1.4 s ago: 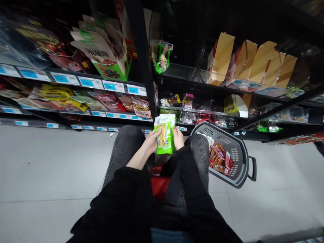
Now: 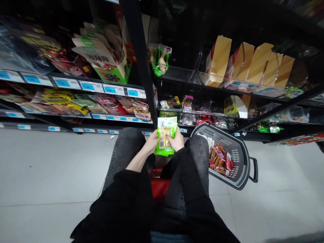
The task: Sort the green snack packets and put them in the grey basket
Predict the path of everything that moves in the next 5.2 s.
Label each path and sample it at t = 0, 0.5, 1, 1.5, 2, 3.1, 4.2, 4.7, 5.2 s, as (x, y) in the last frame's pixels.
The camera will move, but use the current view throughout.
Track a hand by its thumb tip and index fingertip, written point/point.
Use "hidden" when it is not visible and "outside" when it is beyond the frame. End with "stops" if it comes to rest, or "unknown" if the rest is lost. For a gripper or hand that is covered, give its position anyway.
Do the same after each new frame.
small green snack packet: (167, 134) (171, 132) (167, 133) (166, 132) (183, 128) (181, 127) (182, 129) stops
right hand: (168, 135)/(172, 126) (171, 132)/(174, 124) (176, 128)/(175, 126) (170, 132)/(175, 131) (186, 128)/(187, 126) (184, 128)/(184, 125) (179, 130)/(181, 127) stops

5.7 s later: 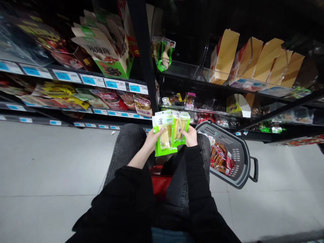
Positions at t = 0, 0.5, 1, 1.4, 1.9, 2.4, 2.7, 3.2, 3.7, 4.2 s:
stack of green snack packets: (164, 133) (167, 139) (179, 139) (176, 144) (179, 144) (179, 142) (180, 143) (181, 146) stops
left hand: (165, 129)/(164, 127) (167, 137)/(169, 132) (174, 146)/(174, 140) (174, 147)/(176, 141) (175, 147)/(176, 142) (175, 146)/(174, 143) (176, 147)/(175, 143) (178, 150)/(178, 146) (180, 152)/(180, 147) (178, 150)/(176, 146)

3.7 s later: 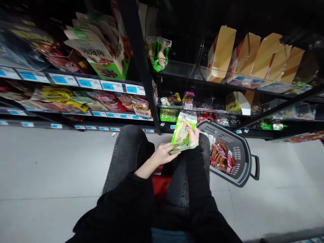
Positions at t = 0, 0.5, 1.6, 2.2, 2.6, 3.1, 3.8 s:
right hand: (187, 127)/(185, 125) (185, 129)/(184, 126) (187, 124)/(187, 122) (187, 127)/(188, 124) (188, 127)/(186, 125) (179, 139)/(178, 134) (176, 138)/(176, 134)

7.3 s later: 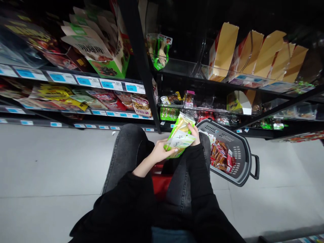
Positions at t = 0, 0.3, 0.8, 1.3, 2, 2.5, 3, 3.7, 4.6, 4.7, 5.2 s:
stack of green snack packets: (177, 143) (169, 142) (159, 134) (164, 140) (164, 136) (163, 135) (163, 134) (165, 137) (164, 139) (164, 141) (166, 141)
small green snack packet: (183, 126) (184, 125) (178, 132) (180, 146) (183, 127) (183, 128) (182, 127) (185, 136) (177, 135) (178, 136) (180, 129)
left hand: (176, 150)/(176, 143) (168, 140)/(169, 136) (160, 132)/(161, 129) (165, 136)/(166, 132) (164, 134)/(164, 131) (164, 134)/(163, 130) (163, 132)/(163, 128) (166, 137)/(166, 131) (163, 134)/(165, 132) (164, 136)/(166, 133) (167, 137)/(168, 133)
right hand: (187, 123)/(183, 121) (189, 123)/(188, 120) (190, 125)/(191, 121) (173, 138)/(173, 137) (180, 129)/(180, 128) (179, 133)/(180, 127) (180, 132)/(180, 127) (182, 133)/(183, 127) (177, 133)/(177, 133) (178, 128)/(178, 127) (177, 129)/(176, 127)

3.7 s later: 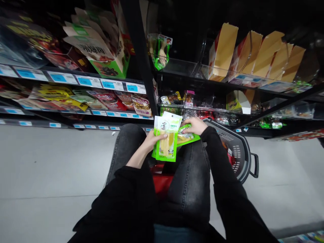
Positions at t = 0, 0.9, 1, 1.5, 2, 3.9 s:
stack of green snack packets: (167, 137) (165, 139) (166, 140) (167, 141) (161, 134) (167, 134)
small green snack packet: (187, 136) (179, 135) (180, 136) (181, 129) (181, 127) (209, 137)
left hand: (168, 136)/(168, 131) (164, 134)/(166, 131) (166, 136)/(168, 133) (168, 137)/(169, 133) (160, 130)/(163, 129) (168, 132)/(167, 128)
right hand: (184, 132)/(185, 127) (178, 132)/(178, 133) (180, 128)/(179, 127) (178, 129)/(177, 127) (187, 124)/(187, 121) (214, 129)/(213, 130)

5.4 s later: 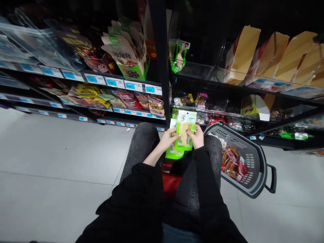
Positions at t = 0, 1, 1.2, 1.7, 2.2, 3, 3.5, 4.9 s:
stack of green snack packets: (175, 140) (172, 144) (173, 144) (172, 144) (172, 144) (172, 144) (173, 141) (167, 146)
left hand: (181, 135)/(180, 134) (181, 136)/(178, 141) (181, 136)/(181, 138) (181, 136)/(180, 138) (180, 135)/(181, 135) (179, 133)/(179, 136) (175, 129)/(175, 131) (176, 135)/(176, 135)
right hand: (186, 131)/(191, 127) (185, 131)/(188, 127) (185, 131)/(189, 126) (184, 131)/(189, 126) (182, 133)/(186, 127) (183, 137)/(184, 130) (181, 137)/(181, 131) (187, 137)/(186, 134)

